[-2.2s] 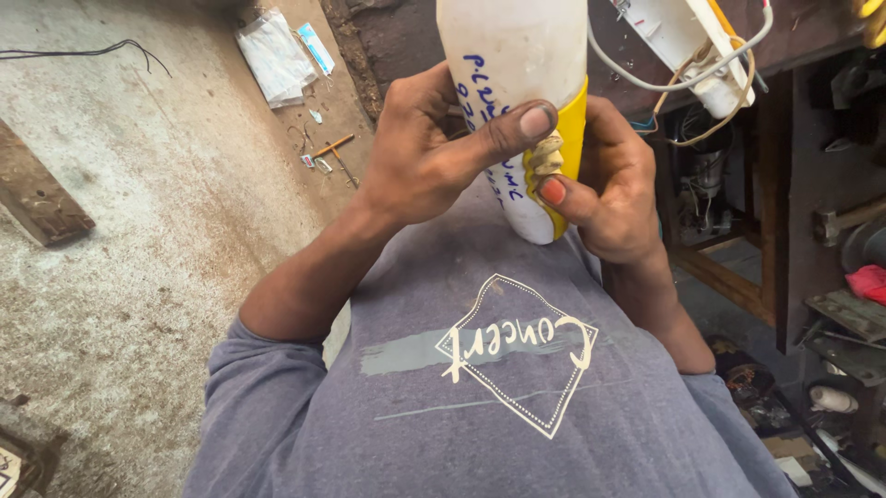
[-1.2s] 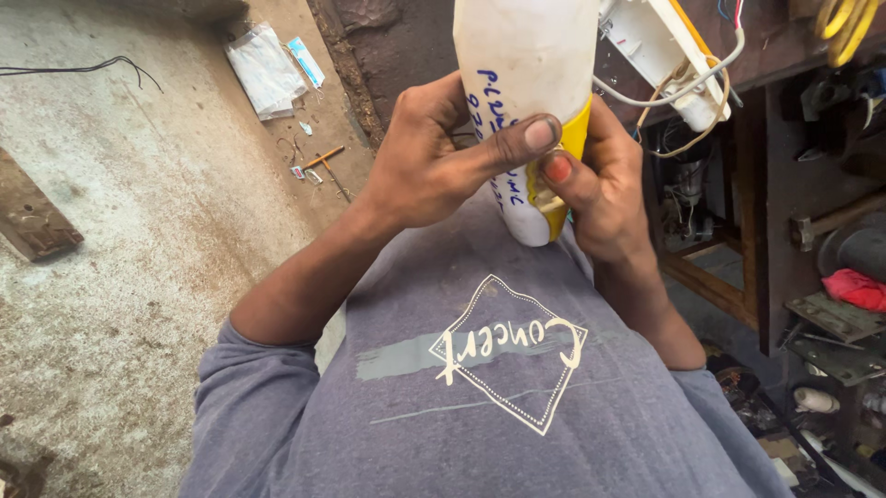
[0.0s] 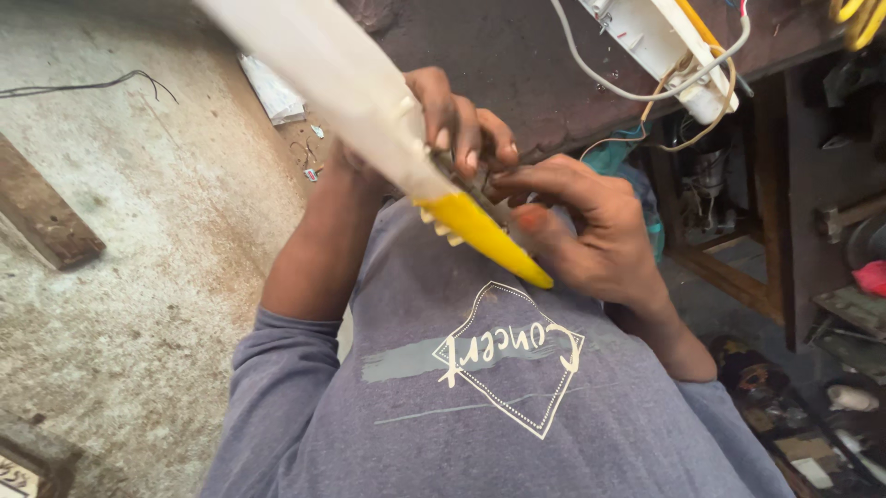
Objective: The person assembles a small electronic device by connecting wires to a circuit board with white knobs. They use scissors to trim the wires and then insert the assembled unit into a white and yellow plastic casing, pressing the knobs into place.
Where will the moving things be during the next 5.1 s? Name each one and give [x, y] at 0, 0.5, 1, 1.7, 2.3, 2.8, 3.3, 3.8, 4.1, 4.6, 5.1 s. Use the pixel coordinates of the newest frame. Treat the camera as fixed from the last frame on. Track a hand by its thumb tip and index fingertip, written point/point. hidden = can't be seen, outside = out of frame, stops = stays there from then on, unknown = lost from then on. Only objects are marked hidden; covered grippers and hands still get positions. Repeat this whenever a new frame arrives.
white and yellow plastic casing: [371, 122] [463, 46] [475, 30] [524, 47] [656, 54] [689, 56] [685, 53] [703, 66] [711, 49] [710, 69] [725, 95]
black circuit board with white knobs: [464, 191] [506, 139] [516, 132] [556, 130] [566, 149] [602, 153] [601, 147] [614, 149] [634, 135] [623, 153] [620, 171]
left hand: [371, 142]/[433, 143] [447, 92]/outside [486, 149]/outside [552, 137]/[559, 41] [578, 137]/[592, 13] [554, 208]/[584, 59] [556, 205]/[582, 65] [572, 208]/[584, 84] [606, 272]/[578, 94] [587, 216]/[588, 101] [578, 219]/[587, 113]
right hand: [516, 228]/[507, 182] [506, 182]/[541, 124] [502, 174]/[541, 109] [543, 151]/[555, 115] [610, 120]/[596, 73] [652, 112]/[615, 79] [626, 159]/[621, 93] [630, 172]/[633, 138] [635, 154]/[647, 105] [631, 161]/[644, 120] [624, 188]/[649, 112]

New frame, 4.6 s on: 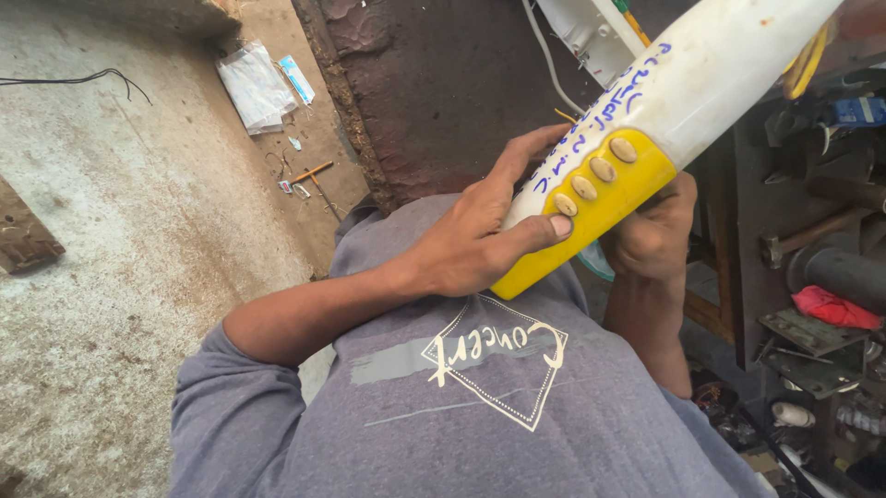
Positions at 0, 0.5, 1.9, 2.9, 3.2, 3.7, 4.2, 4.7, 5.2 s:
white and yellow plastic casing: [667, 108] [680, 131] [702, 173] [659, 148] [538, 73] [557, 76] [576, 75] stops
black circuit board with white knobs: [594, 178] [591, 194] [581, 219] [531, 187] [522, 158] [535, 166] [551, 166] [555, 168] [548, 163]
left hand: [563, 230]/[564, 129] [555, 232]/[564, 139] [533, 232]/[554, 170] [549, 270]/[555, 130] [490, 210]/[519, 91] [502, 215]/[520, 80] [498, 203]/[503, 116] [501, 196]/[502, 143] [503, 170]/[516, 138]
right hand: [601, 186]/[612, 150] [595, 210]/[616, 143] [601, 229]/[649, 175] [556, 222]/[588, 164] [512, 188]/[552, 127] [497, 205]/[579, 105] [511, 190]/[592, 124] [514, 190]/[600, 126] [515, 200]/[588, 115]

